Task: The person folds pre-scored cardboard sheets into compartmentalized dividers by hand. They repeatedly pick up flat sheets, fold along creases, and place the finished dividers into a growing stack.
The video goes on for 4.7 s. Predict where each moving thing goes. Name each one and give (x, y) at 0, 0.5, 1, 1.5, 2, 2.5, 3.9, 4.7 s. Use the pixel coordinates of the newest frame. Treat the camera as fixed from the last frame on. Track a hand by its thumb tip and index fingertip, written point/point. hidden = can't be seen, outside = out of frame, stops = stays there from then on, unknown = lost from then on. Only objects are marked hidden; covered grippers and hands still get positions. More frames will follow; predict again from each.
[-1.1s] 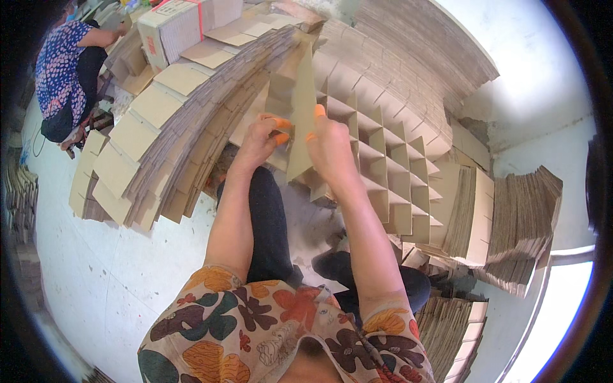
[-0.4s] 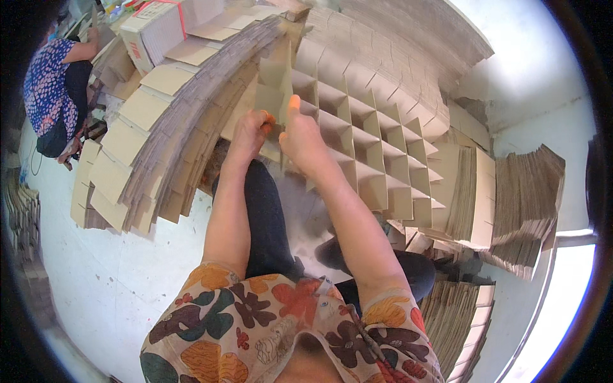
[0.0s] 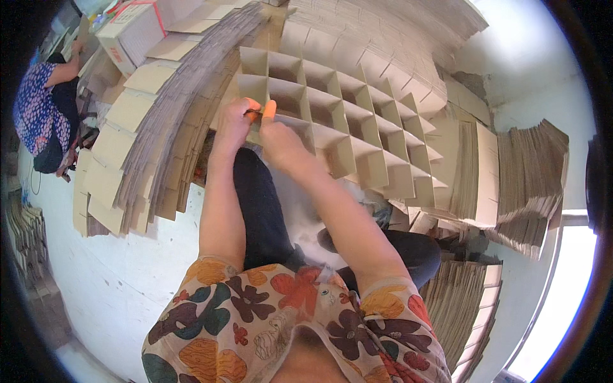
assembled cardboard divider grid: (337, 120) (348, 127) (360, 136) (369, 128) (152, 72) hidden hidden hidden
left hand: (254, 116)/(257, 105) (261, 132)/(286, 92) (318, 103)/(332, 90) (325, 113)/(360, 104) (145, 93)/(148, 71) (260, 189)/(263, 164) (287, 218)/(286, 191) (289, 216)/(296, 195)
right hand: (268, 138)/(272, 116) (390, 138)/(403, 137) (380, 172)/(399, 148) (419, 179)/(424, 170) (426, 210)/(428, 200) (377, 294)/(369, 292) (391, 266)/(390, 267) (466, 197)/(475, 206)

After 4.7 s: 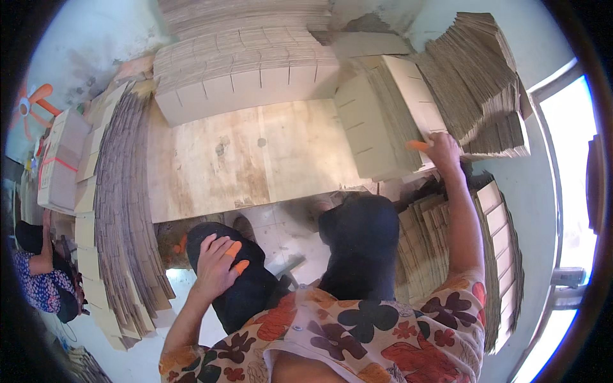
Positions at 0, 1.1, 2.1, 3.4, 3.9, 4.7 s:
short slotted cardboard strip: (416, 101) (354, 70) (336, 74) (336, 68) (331, 74) (335, 76)
long slotted cardboard strip: hidden (250, 89) (271, 114) (299, 142) (292, 146) (296, 148)
long slotted cardboard strip: hidden hidden hidden (245, 97) (263, 95) (282, 113)
left hand: (243, 264)/(238, 244) (292, 75)/(298, 72) (326, 110)/(321, 102) (294, 77)/(296, 76) (309, 86)/(308, 84) (291, 67)/(293, 63)
right hand: (414, 144)/(430, 146) (362, 98)/(379, 73) (350, 114)/(355, 100) (356, 122)/(360, 90) (346, 127)/(351, 95) (351, 138)/(356, 107)

